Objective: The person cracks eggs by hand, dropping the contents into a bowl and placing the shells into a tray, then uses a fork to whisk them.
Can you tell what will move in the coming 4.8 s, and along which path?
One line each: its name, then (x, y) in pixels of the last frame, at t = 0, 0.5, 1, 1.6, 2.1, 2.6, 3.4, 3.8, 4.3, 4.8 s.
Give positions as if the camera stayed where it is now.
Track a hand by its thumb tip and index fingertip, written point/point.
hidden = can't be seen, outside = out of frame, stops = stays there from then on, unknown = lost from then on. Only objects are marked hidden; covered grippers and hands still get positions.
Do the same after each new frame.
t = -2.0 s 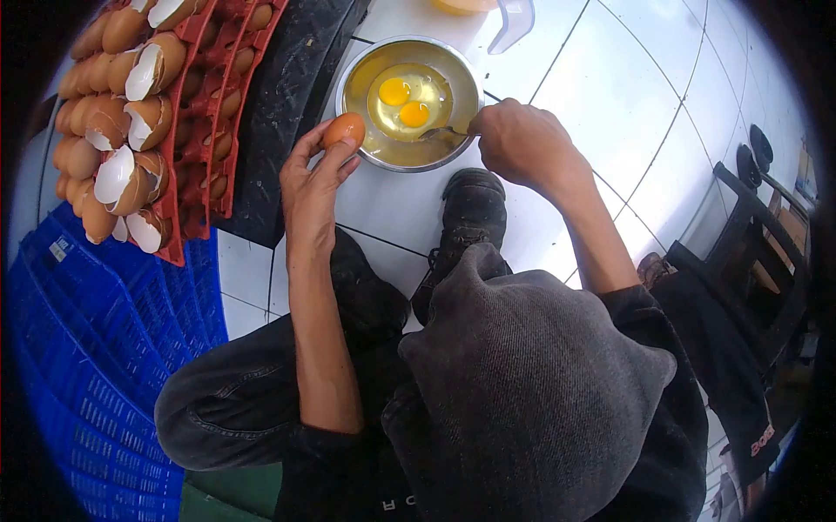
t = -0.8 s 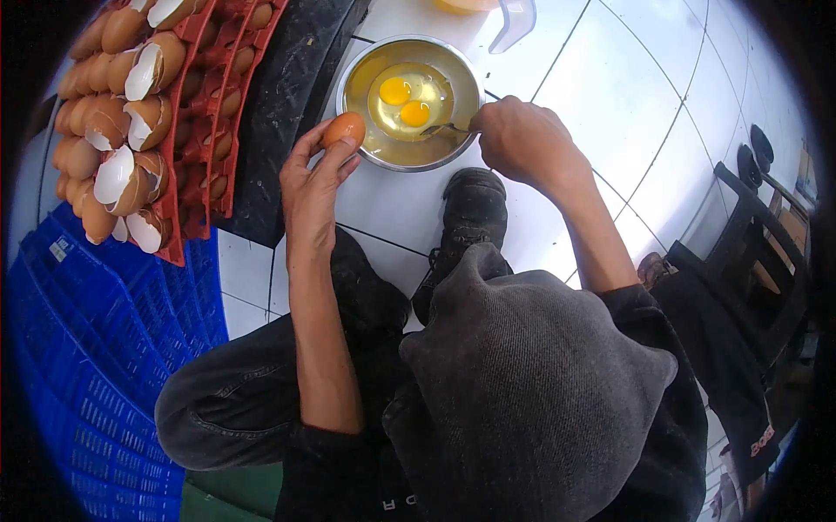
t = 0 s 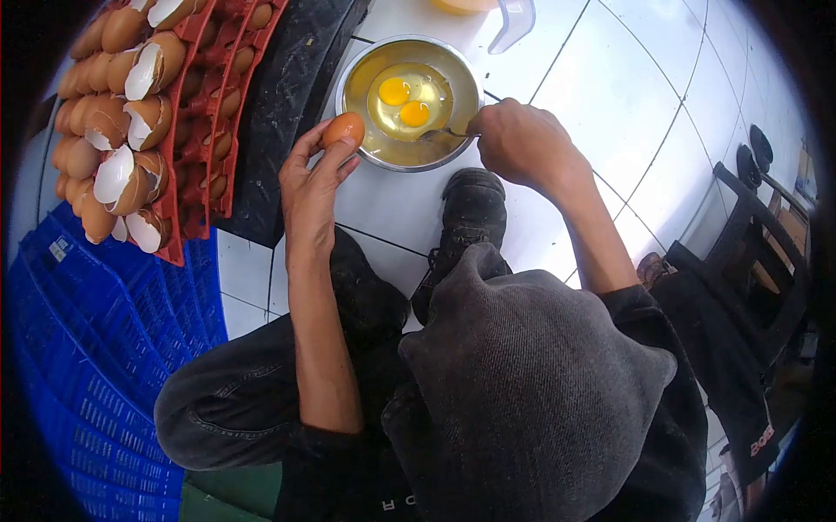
metal fork: (461, 134) (461, 135) (460, 131) (460, 136) (460, 131) (460, 133) (457, 141) (462, 120) (449, 110) (442, 95)
brown egg / eggshell: (344, 132) (343, 132) (344, 132) (343, 132) (343, 132) (343, 132) (342, 133) (340, 132) (337, 133) (354, 227)
left hand: (349, 132)/(338, 123) (349, 133)/(336, 122) (348, 133)/(336, 123) (349, 133)/(338, 122) (347, 132)/(337, 123) (349, 133)/(337, 122) (349, 132)/(335, 122) (345, 132)/(332, 123) (343, 133)/(330, 122) (358, 240)/(340, 210)
right hand: (502, 133)/(477, 132) (495, 135)/(497, 140) (487, 130)/(491, 134) (500, 133)/(476, 133) (488, 131)/(491, 136) (489, 133)/(493, 137) (490, 137)/(493, 144) (511, 124)/(486, 119) (469, 112)/(469, 100) (459, 139)/(451, 108)

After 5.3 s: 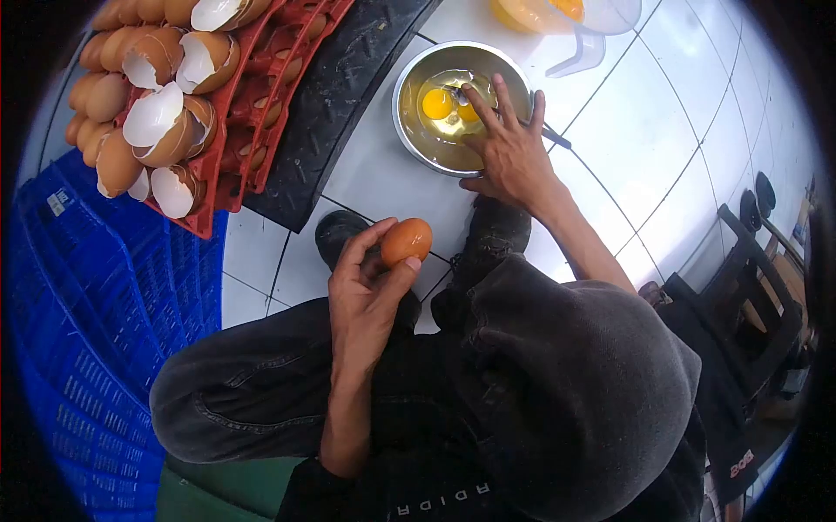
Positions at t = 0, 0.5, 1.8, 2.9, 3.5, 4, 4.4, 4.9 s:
metal fork: (509, 119) (509, 119) (509, 119) (527, 113) (528, 115) (521, 126) (521, 147) (527, 140)
brown egg / eggshell: (406, 243) (407, 242) (405, 222) (435, 266) (382, 246) (405, 160) (442, 144) (481, 243)
left hand: (417, 258)/(395, 223) (418, 258)/(396, 221) (415, 242)/(396, 202) (452, 311)/(440, 229) (408, 282)/(388, 220) (427, 186)/(400, 127) (460, 194)/(445, 116) (468, 337)/(497, 211)
right hand: (469, 174)/(469, 144) (469, 180)/(471, 147) (576, 277)/(584, 263) (569, 164)/(556, 141) (566, 158)/(557, 138) (555, 177)/(547, 156) (550, 196)/(543, 173) (552, 183)/(545, 161)

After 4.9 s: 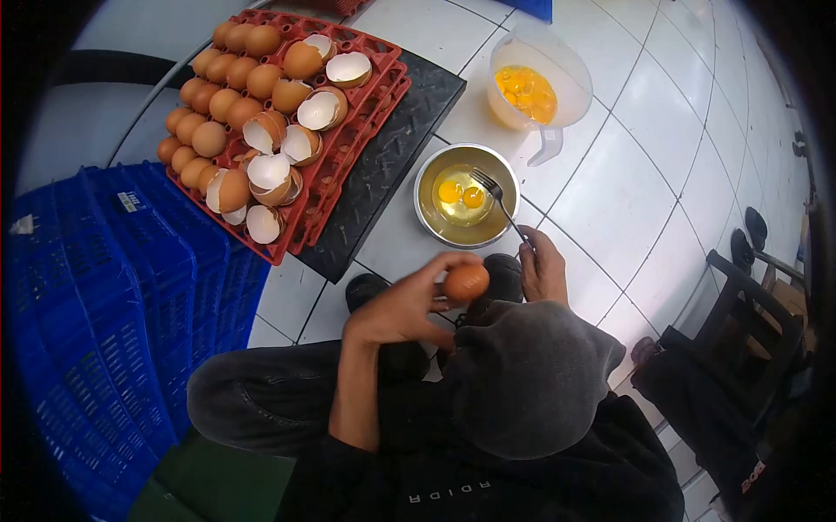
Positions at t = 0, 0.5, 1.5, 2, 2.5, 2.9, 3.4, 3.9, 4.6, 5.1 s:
metal fork: (508, 217) (503, 226) (508, 228) (492, 230) (496, 151) (478, 132) (473, 146) (475, 148) (468, 149) (518, 142)
brown egg / eggshell: (466, 282) (442, 200) (457, 198) (458, 196) (441, 191) (457, 180) (458, 185) (461, 183) (438, 181) (459, 208)
left hand: (457, 348)/(477, 261) (450, 212)/(441, 184) (466, 208)/(455, 185) (465, 209)/(457, 186) (442, 192)/(443, 179) (462, 184)/(453, 172) (462, 194)/(456, 173) (466, 194)/(459, 170) (450, 194)/(451, 166) (444, 203)/(451, 195)
right hand: (526, 247)/(522, 231) (520, 259)/(517, 243) (515, 261)/(516, 235) (506, 264)/(503, 236) (493, 196)/(503, 188) (467, 190)/(490, 171) (473, 198)/(485, 172) (476, 197)/(486, 173) (496, 179)/(497, 168) (479, 206)/(508, 197)

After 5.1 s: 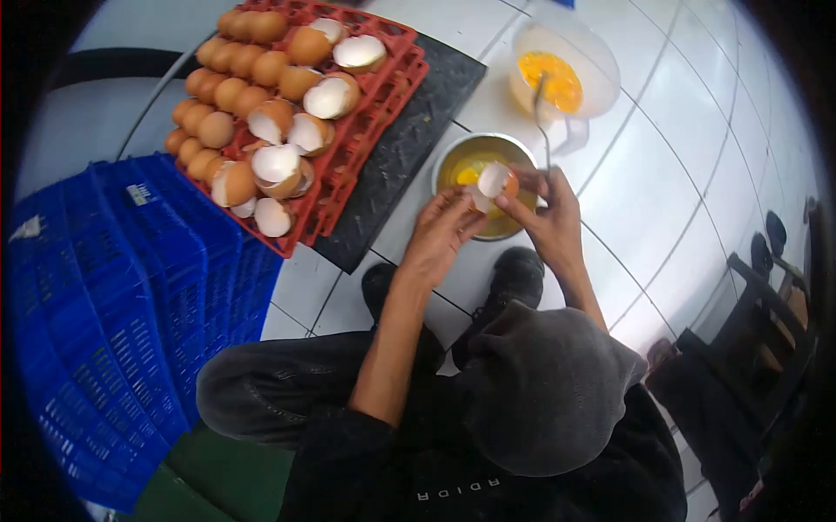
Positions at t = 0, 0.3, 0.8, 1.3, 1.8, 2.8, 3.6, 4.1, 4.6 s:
metal fork: (543, 133) (530, 160) (547, 153) (544, 189) (549, 206) (530, 202) (518, 217) stops
brown egg / eggshell: (479, 200) (475, 218) (228, 207) (275, 168) stops
brown eggshell half: (498, 181) (477, 201) (483, 184) (483, 184) (486, 184) (481, 184) (237, 105) (249, 135) (249, 135)
left hand: (463, 195)/(471, 186) (441, 209)/(459, 199) (180, 224)/(191, 194) (359, 183)/(343, 165) (477, 175)/(477, 169) (468, 168)/(453, 162) (208, 125)/(196, 108) (177, 183)/(172, 170) (173, 183)/(170, 169)
right hand: (500, 199)/(531, 190) (481, 234)/(511, 213) (531, 200)/(545, 205) (569, 209)/(568, 207) (578, 241)/(575, 226) (559, 224)/(552, 210) (544, 232)/(540, 223) stops

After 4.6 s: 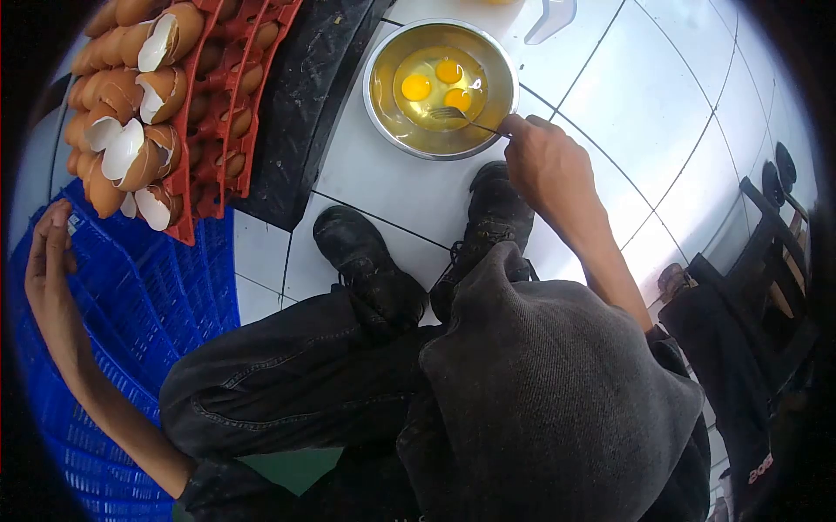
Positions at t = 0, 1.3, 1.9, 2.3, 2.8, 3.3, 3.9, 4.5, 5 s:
left hand: (59, 221)/(60, 204) (60, 223)/(62, 204) (60, 221)/(62, 203) (61, 220)/(61, 203) (58, 222)/(61, 205) (264, 298)/(234, 238) (379, 296)/(365, 256) stops

